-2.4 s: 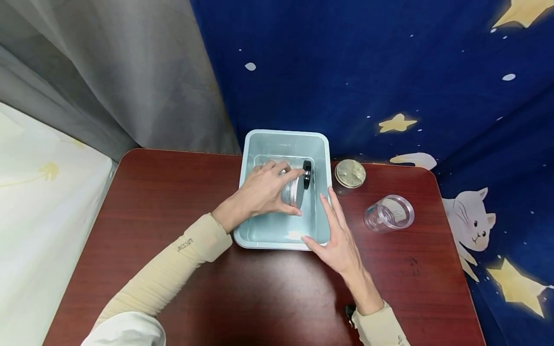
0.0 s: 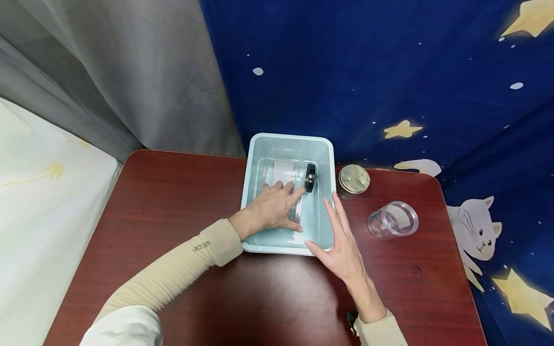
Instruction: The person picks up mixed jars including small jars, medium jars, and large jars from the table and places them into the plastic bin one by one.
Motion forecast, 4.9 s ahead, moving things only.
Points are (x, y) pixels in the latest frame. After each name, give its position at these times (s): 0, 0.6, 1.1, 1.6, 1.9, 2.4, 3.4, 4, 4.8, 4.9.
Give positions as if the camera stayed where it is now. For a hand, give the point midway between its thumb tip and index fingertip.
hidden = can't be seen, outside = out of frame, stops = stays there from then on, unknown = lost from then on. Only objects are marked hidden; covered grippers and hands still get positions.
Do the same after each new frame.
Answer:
left hand: (298, 212) (299, 214) (298, 215) (299, 215) (301, 214) (301, 204) (276, 190) (270, 189) stops
right hand: (311, 222) (312, 222) (311, 223) (312, 222) (312, 222) (312, 222) (335, 218) (344, 214) (360, 211) (362, 211)

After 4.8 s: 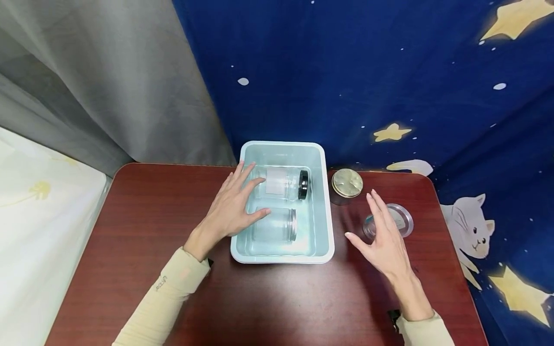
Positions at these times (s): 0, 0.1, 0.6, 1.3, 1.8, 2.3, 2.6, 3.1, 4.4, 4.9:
left hand: (262, 195) (261, 195) (261, 190) (258, 191) (258, 190) (255, 185) stops
right hand: (353, 216) (355, 216) (362, 214) (373, 216) (377, 217) (380, 218) (382, 220) (385, 219) stops

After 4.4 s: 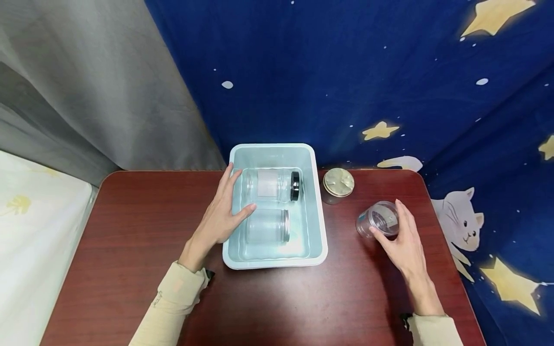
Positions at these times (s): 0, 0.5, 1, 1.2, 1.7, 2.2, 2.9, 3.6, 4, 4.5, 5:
clear jar with transparent lid and white label: (380, 220) (380, 220) (380, 220) (380, 220) (380, 219) (381, 220) (380, 220) (382, 219) (377, 217) (373, 216) (369, 212)
right hand: (380, 215) (381, 216) (382, 217) (382, 217) (380, 217) (380, 217) (379, 217) (377, 216) (369, 215) (364, 214) (360, 211)

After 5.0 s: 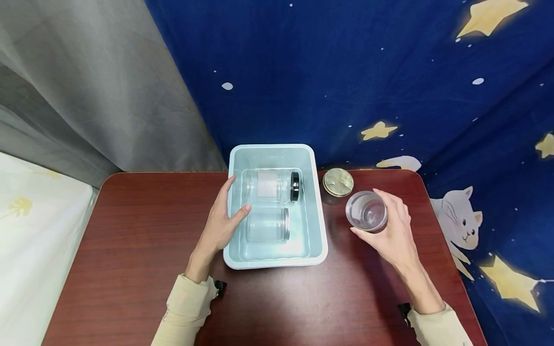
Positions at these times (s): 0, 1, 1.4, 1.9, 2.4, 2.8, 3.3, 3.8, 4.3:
clear jar with transparent lid and white label: (368, 211) (357, 206) (350, 204) (344, 203) (334, 200) (326, 199) (312, 197) (296, 195) (285, 197)
right hand: (359, 211) (343, 208) (336, 205) (329, 204) (313, 202) (305, 202) (288, 199) (271, 199) (258, 201)

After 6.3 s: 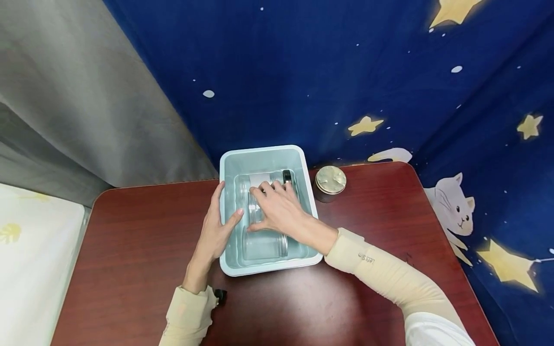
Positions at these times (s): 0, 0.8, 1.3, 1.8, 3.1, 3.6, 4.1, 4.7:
right hand: (244, 210) (244, 214) (243, 211) (244, 209) (269, 199) (276, 194) (284, 190) (294, 187)

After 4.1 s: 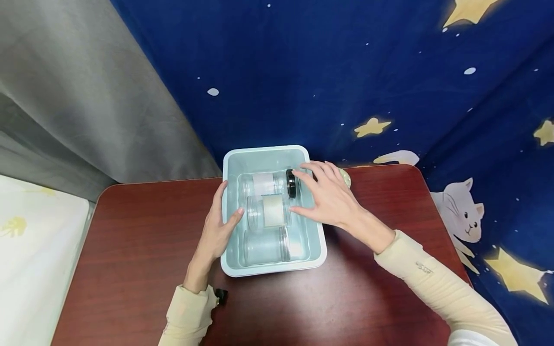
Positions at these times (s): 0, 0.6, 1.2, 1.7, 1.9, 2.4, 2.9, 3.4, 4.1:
right hand: (288, 191) (297, 188) (310, 183) (318, 181) (322, 180) (328, 179) stops

